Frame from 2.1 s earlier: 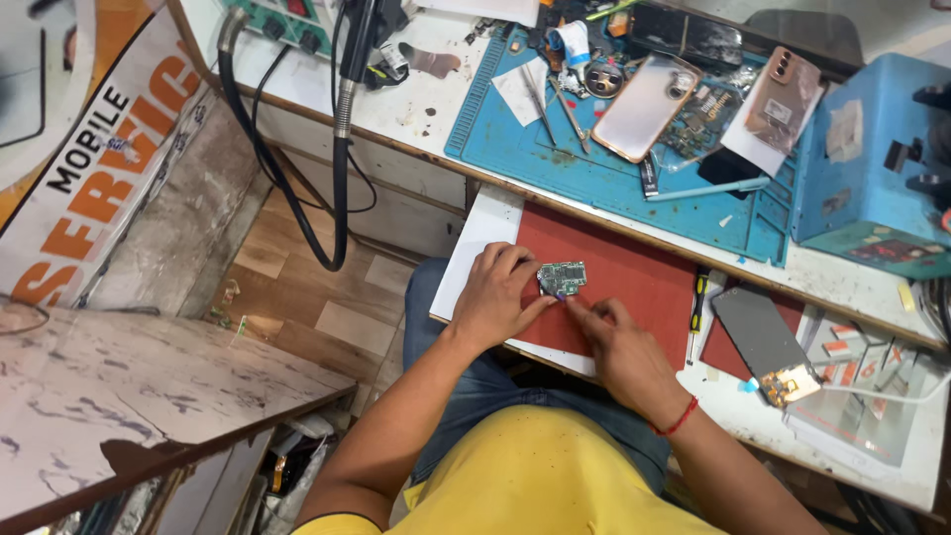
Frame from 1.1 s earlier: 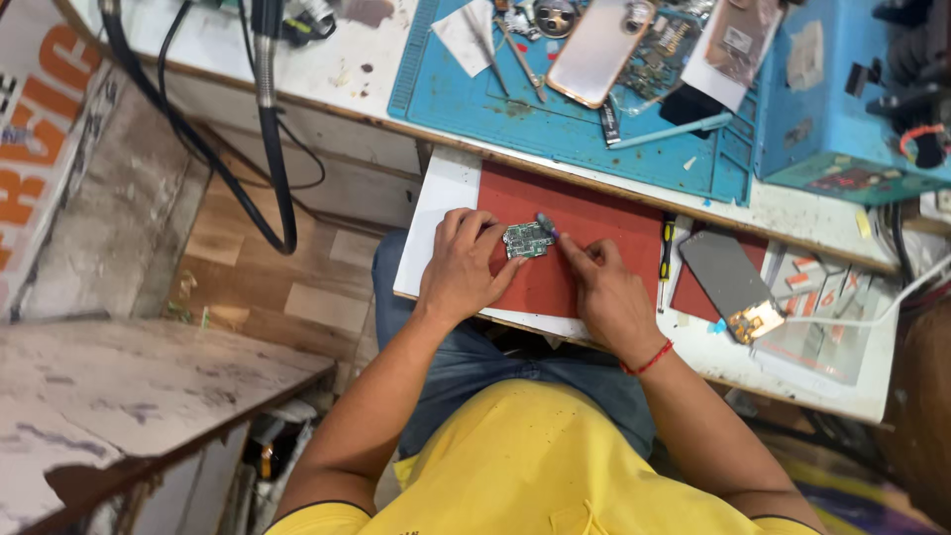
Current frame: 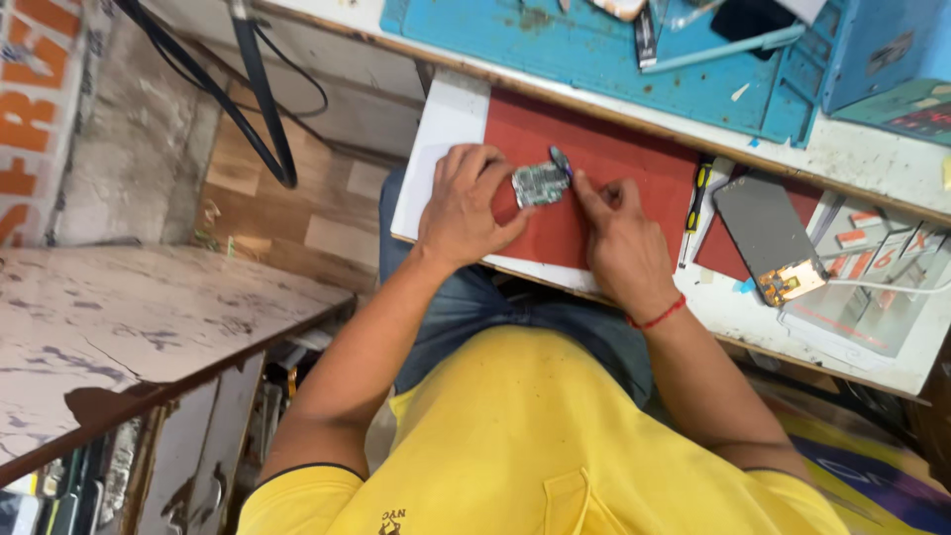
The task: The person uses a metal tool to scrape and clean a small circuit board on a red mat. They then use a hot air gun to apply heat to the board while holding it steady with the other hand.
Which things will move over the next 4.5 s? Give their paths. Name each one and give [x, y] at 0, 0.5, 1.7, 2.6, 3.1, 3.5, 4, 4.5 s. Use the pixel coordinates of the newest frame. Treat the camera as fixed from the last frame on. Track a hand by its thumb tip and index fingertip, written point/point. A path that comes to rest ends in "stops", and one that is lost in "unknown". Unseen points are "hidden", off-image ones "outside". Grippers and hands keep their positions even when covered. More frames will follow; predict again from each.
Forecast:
small purple-handled cleaning brush: [562, 162] [561, 193] [552, 194] [557, 184] [551, 162] [545, 195] [562, 174] [567, 172]
right hand: [599, 223]/[578, 178] [595, 241]/[565, 194] [583, 245]/[563, 202] [582, 244]/[562, 197] [591, 228]/[570, 182] [598, 252]/[565, 202] [601, 231]/[574, 185] [601, 226]/[582, 186]

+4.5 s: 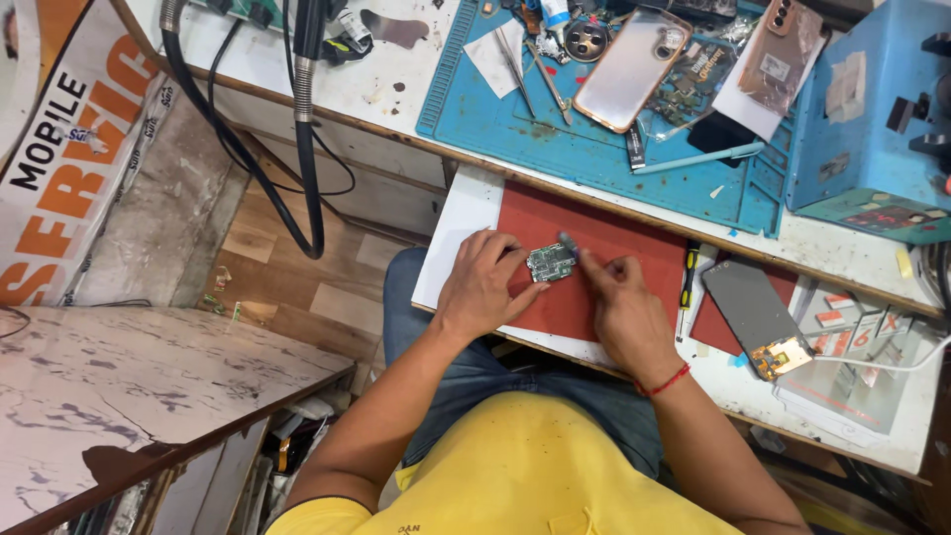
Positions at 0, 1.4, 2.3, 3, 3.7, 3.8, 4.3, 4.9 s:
small purple-handled cleaning brush: [569, 244] [573, 253] [547, 275] [545, 273] [546, 271] [557, 265] [569, 252] [560, 262]
right hand: [602, 294]/[584, 257] [608, 308]/[585, 260] [590, 317]/[559, 275] [583, 311]/[554, 270] [585, 311]/[554, 268] [596, 307]/[568, 265] [603, 307]/[578, 264] [599, 308]/[570, 267]

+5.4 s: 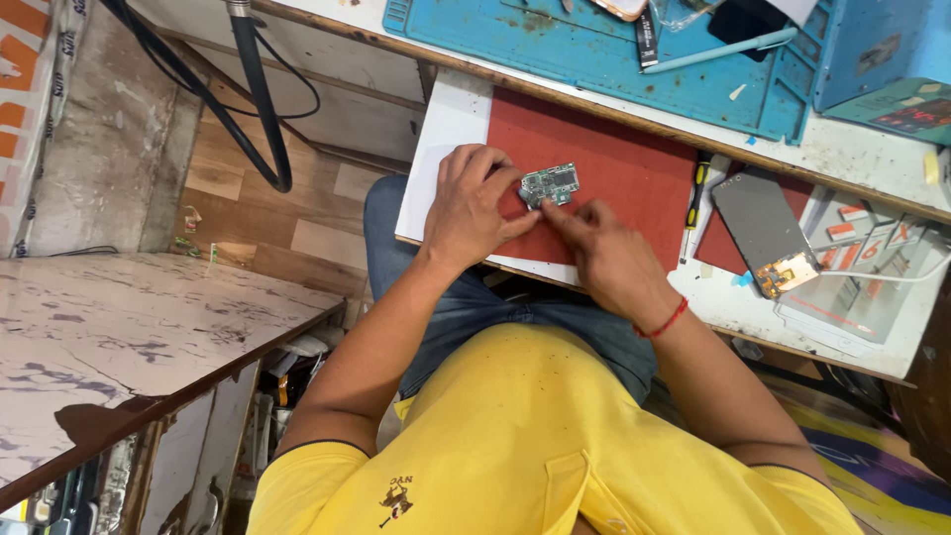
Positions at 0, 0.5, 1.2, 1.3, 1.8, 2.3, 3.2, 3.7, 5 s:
small purple-handled cleaning brush: [538, 196] [541, 195] [541, 189] [533, 171] [559, 180] [542, 191] [552, 202] [545, 199] [553, 196]
right hand: [579, 238]/[546, 199] [586, 238]/[552, 197] [580, 238]/[546, 194] [583, 234]/[553, 187] [598, 227]/[566, 183] [584, 232]/[553, 195] [596, 247]/[562, 193] [594, 248]/[558, 196] [588, 248]/[563, 201]

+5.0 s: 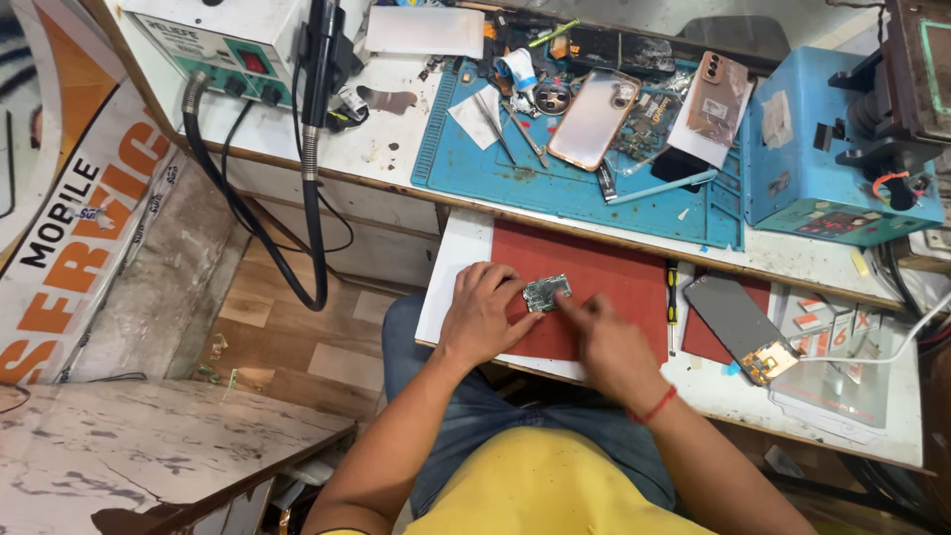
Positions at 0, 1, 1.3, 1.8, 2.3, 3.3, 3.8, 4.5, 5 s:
small purple-handled cleaning brush: [553, 293] [554, 274] [537, 290] [533, 289] [552, 271] [560, 263] [550, 278] [548, 268] [554, 270]
right hand: [589, 337]/[562, 297] [588, 326]/[566, 287] [577, 327]/[546, 290] [576, 324]/[544, 289] [586, 319]/[561, 283] [594, 315]/[570, 273] [587, 324]/[560, 285] [578, 309]/[560, 276] [582, 323]/[556, 287]

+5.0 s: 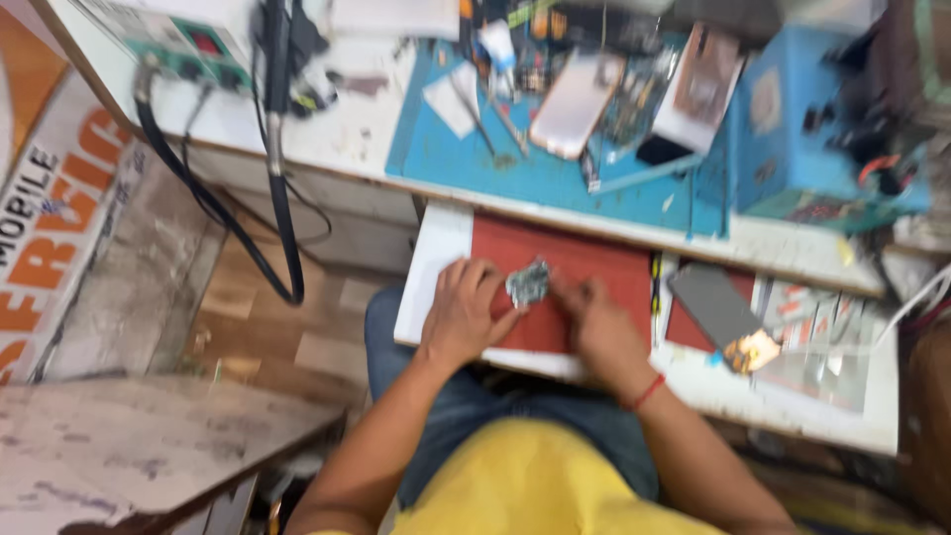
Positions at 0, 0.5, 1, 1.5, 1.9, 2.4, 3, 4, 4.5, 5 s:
small purple-handled cleaning brush: [542, 269] [536, 286] [533, 284] [527, 295] [550, 265] [545, 268] [521, 295] [525, 284] [526, 273] [532, 267]

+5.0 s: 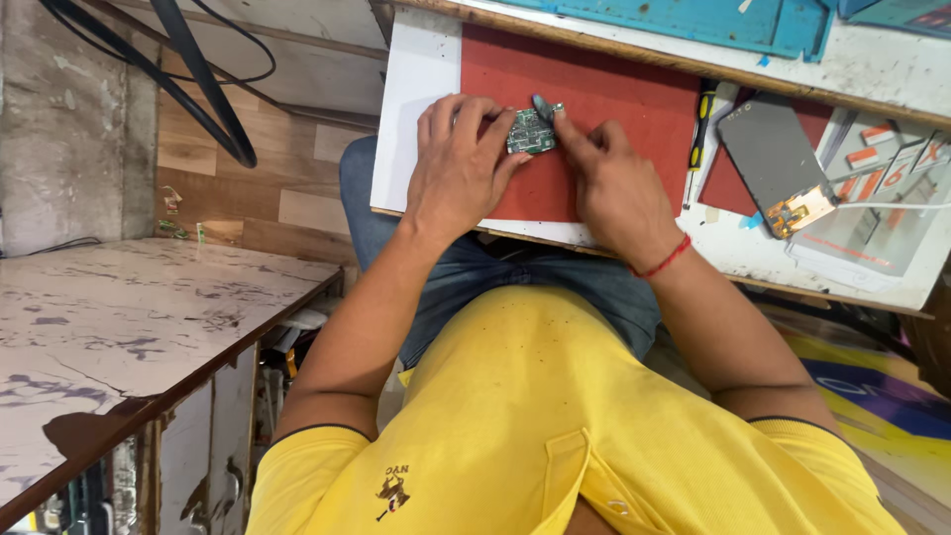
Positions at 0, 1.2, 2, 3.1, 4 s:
small purple-handled cleaning brush: [545, 110] [562, 117] [565, 122] [556, 128] [532, 145]
left hand: [528, 162]/[515, 114] [530, 158]/[509, 116] [520, 167]/[510, 117] [537, 185]/[509, 126] [524, 176]/[503, 133]
right hand: [591, 181]/[553, 130] [600, 174]/[575, 122] [608, 181]/[580, 134] [587, 201]/[562, 149] [577, 187]/[549, 143]

